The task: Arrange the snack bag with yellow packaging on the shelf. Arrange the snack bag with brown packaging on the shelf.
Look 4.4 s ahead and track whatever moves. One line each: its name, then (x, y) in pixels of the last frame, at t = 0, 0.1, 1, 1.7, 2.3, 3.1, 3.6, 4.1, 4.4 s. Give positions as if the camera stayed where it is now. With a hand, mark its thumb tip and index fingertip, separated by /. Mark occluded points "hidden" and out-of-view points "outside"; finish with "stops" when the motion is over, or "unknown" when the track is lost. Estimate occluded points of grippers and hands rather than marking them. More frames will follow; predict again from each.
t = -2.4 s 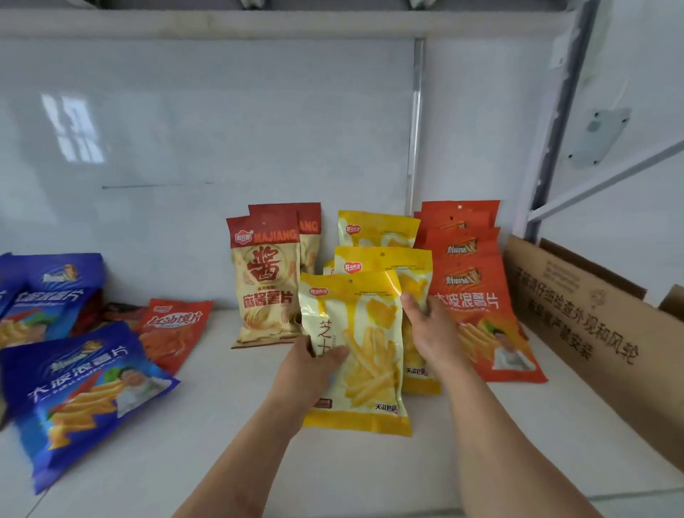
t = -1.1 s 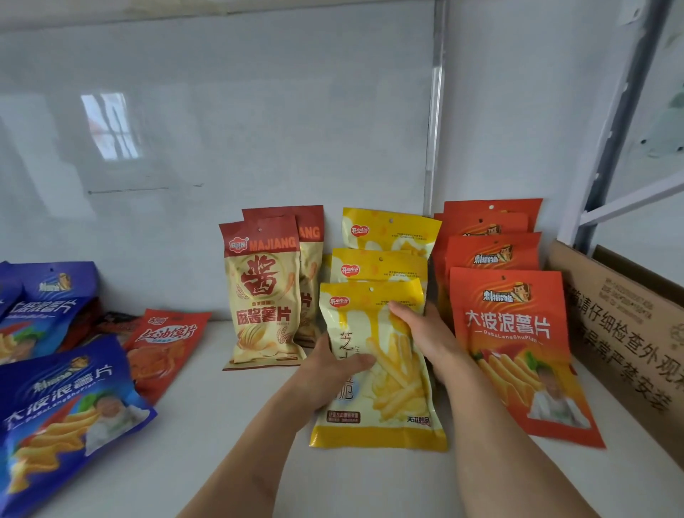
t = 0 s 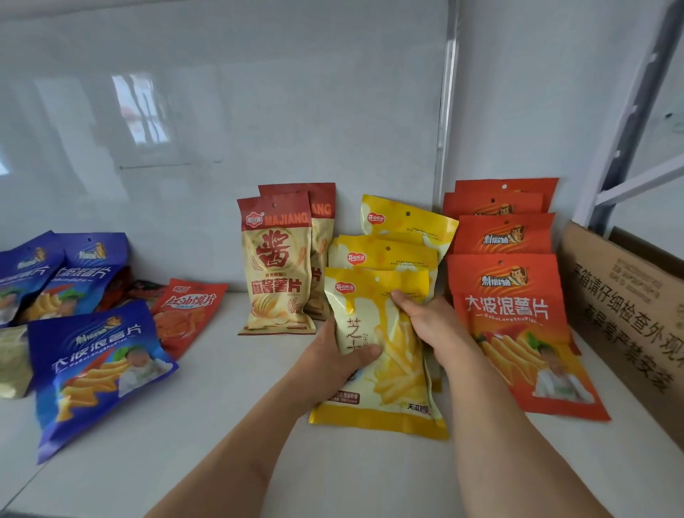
brown Majiang chip bag: (13, 361) (13, 361) (13, 361) (13, 361) outside outside outside outside (44, 389)
left hand: (385, 345)/(359, 318) (385, 346)/(352, 313) (103, 410)/(112, 381) outside outside outside outside outside outside
right hand: (390, 285)/(407, 293) (391, 283)/(422, 294) (176, 348)/(192, 332) outside outside outside outside outside outside

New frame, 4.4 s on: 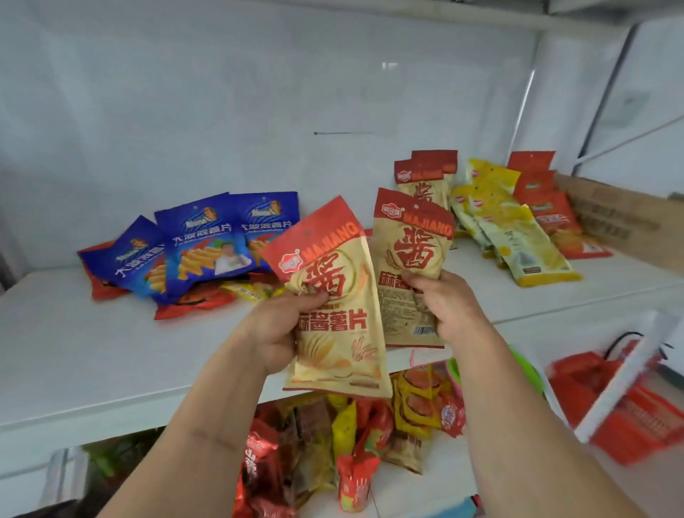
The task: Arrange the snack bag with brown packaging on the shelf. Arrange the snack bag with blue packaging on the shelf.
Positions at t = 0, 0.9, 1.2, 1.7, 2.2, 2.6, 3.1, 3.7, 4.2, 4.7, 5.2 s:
brown Majiang chip bag: (331, 299) (448, 246) (422, 255) (434, 240) stops
brown Majiang chip bag: (410, 267) (481, 215) (451, 220) (447, 193) (440, 181) stops
blue wavy chip bag: (369, 275) (369, 275) (369, 275) (369, 275) (369, 275) (369, 275) (369, 275) (360, 283) (310, 269) (281, 261) (252, 245)
left hand: (329, 299)/(335, 299) (445, 241)/(445, 239) (427, 242)/(402, 242) (438, 232)/(425, 224) (459, 241)/(416, 228) (447, 240)/(412, 226) (414, 221)/(401, 228) (351, 266)/(296, 269) (298, 261)/(250, 233) (256, 246)/(230, 235) (237, 240)/(225, 242)
right hand: (397, 273)/(401, 277) (474, 216)/(473, 222) (455, 209)/(452, 211) (458, 191)/(453, 201) (437, 206)/(440, 211) (440, 202)/(450, 201) (432, 199)/(444, 184) (349, 248)/(349, 251) (307, 260)/(308, 261) (291, 235)/(293, 247) (256, 222)/(262, 226)

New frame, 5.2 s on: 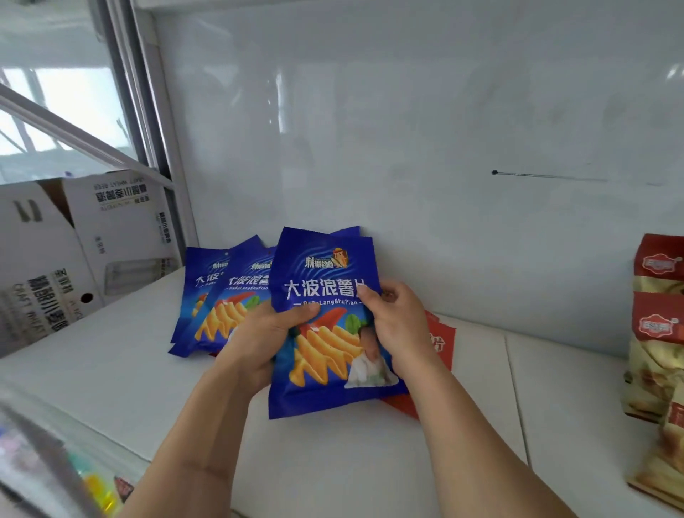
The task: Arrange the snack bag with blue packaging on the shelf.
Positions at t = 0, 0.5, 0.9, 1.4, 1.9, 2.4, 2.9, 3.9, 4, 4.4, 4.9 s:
blue wavy chip bag: (326, 323) (254, 302) (269, 287) (473, 362) (537, 396) (534, 386) stops
blue wavy chip bag: (344, 233) (332, 271) (363, 250) (567, 318) (545, 288) stops
blue wavy chip bag: (235, 304) (235, 304) (235, 304) (235, 304) (235, 304) (235, 304) (235, 304) (235, 304) (235, 304) (198, 319) (163, 310)
left hand: (321, 304)/(313, 297) (247, 287)/(244, 284) (264, 273)/(268, 272) (458, 343)/(465, 335) (513, 373)/(502, 358) (526, 364)/(496, 350) (527, 360)/(484, 341) (329, 291)/(326, 287) (292, 284)/(283, 276) (240, 305)/(200, 290) (186, 306)/(179, 307)
right hand: (362, 281)/(372, 286) (315, 279)/(327, 285) (359, 247)/(363, 251) (566, 309)/(563, 306) (579, 312)/(565, 324) (547, 326)/(567, 334) (549, 321)/(585, 333) (361, 291)/(370, 288) (323, 291)/(332, 291) (268, 296)/(286, 303) (258, 271)/(269, 286)

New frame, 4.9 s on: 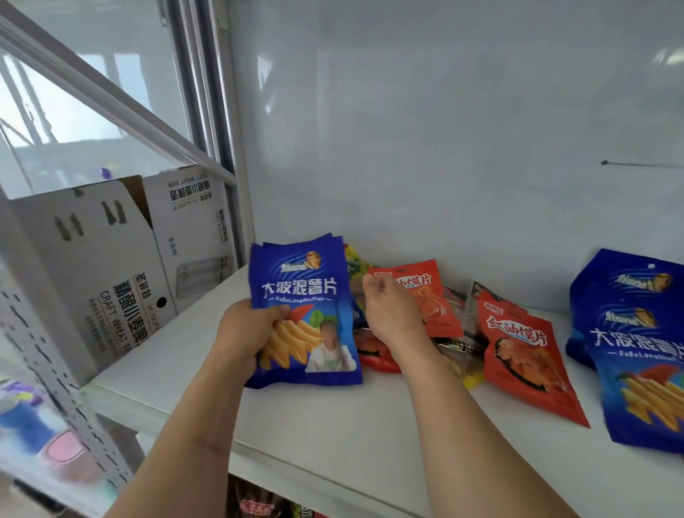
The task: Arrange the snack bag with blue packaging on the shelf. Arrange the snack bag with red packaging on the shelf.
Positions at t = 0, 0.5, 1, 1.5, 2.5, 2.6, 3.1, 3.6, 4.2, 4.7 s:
blue wavy chip bag: (303, 315) (273, 315) (305, 319) (486, 390) outside outside (678, 431) outside outside outside
blue wavy chip bag: (321, 238) (322, 290) (371, 277) (609, 371) (683, 321) stops
left hand: (289, 308)/(276, 309) (250, 304)/(245, 305) (279, 302)/(273, 301) (458, 382)/(460, 370) (683, 433)/(663, 411) outside/(669, 413) outside/(644, 411) outside/(631, 385) (617, 371)/(585, 368) (414, 290)/(378, 278)
right hand: (367, 270)/(367, 284) (321, 267)/(331, 288) (363, 275)/(362, 303) (601, 360)/(610, 390) outside outside outside outside (682, 356)/(683, 325) (512, 332)/(539, 332)

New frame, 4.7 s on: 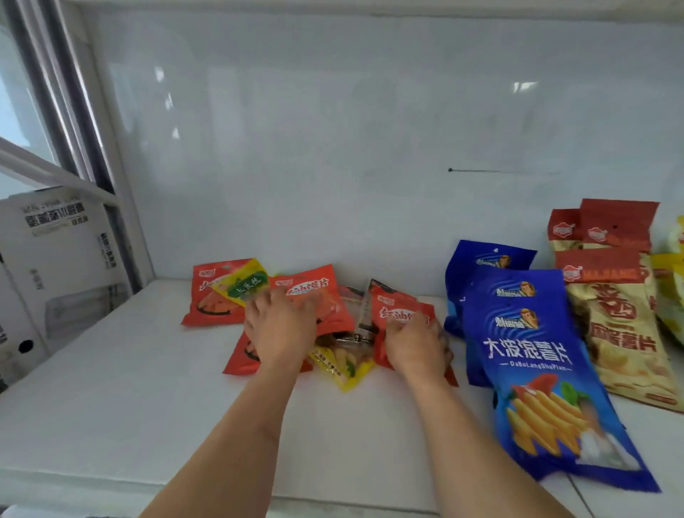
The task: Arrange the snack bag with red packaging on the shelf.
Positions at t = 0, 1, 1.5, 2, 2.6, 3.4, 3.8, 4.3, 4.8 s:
small red snack bag: (406, 331) (307, 312) (315, 324) (330, 323) (371, 305) (392, 279) stops
small red snack bag: (312, 301) (252, 302) (249, 304) (241, 292) (269, 269) (382, 331) stops
left hand: (308, 292)/(277, 286) (261, 293)/(233, 295) (258, 304)/(211, 278) (246, 291)/(199, 255) (268, 275)/(266, 261) (371, 325)/(364, 310) (380, 319)/(367, 309) (378, 312)/(358, 313) (284, 282)/(279, 278)
right hand: (396, 317)/(419, 314) (306, 301)/(312, 302) (300, 313)/(347, 298) (329, 306)/(339, 305) (380, 288)/(388, 287) (428, 280)/(419, 290) (400, 289)/(411, 285) (396, 286)/(416, 280) (363, 277)/(376, 269)

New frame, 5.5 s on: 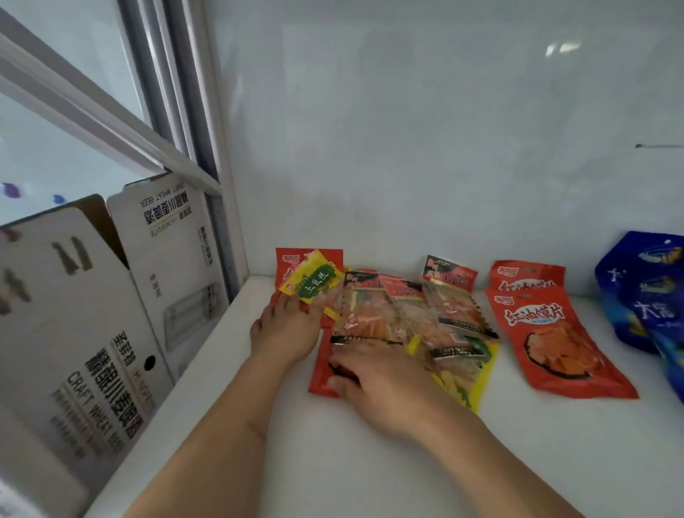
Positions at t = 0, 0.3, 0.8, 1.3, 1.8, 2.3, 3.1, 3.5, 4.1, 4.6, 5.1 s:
small red snack bag: (299, 283) (275, 299) (280, 305) (275, 313) (269, 310) (257, 317) (252, 385) (264, 423) (498, 425) (579, 412) (578, 393)
small red snack bag: (337, 365) (334, 373) (338, 375) (339, 377) (347, 375) (340, 379) (352, 396) (376, 425) (597, 388) (604, 359) (594, 317)
left hand: (317, 292)/(295, 296) (281, 301)/(279, 313) (290, 324)/(271, 298) (299, 328)/(252, 315) (306, 327)/(267, 319) (266, 318)/(252, 320) (235, 381)/(225, 389) (228, 429)/(227, 437) (507, 456)/(494, 431) (581, 414)/(576, 405) (591, 396)/(555, 392)
right hand: (328, 373)/(327, 359) (331, 365)/(326, 355) (349, 359)/(358, 344) (331, 363)/(383, 346) (339, 355)/(370, 345) (348, 353)/(366, 347) (347, 385)/(357, 380) (368, 416)/(375, 396) (616, 382)/(619, 377) (626, 345)/(618, 353) (602, 344)/(617, 330)

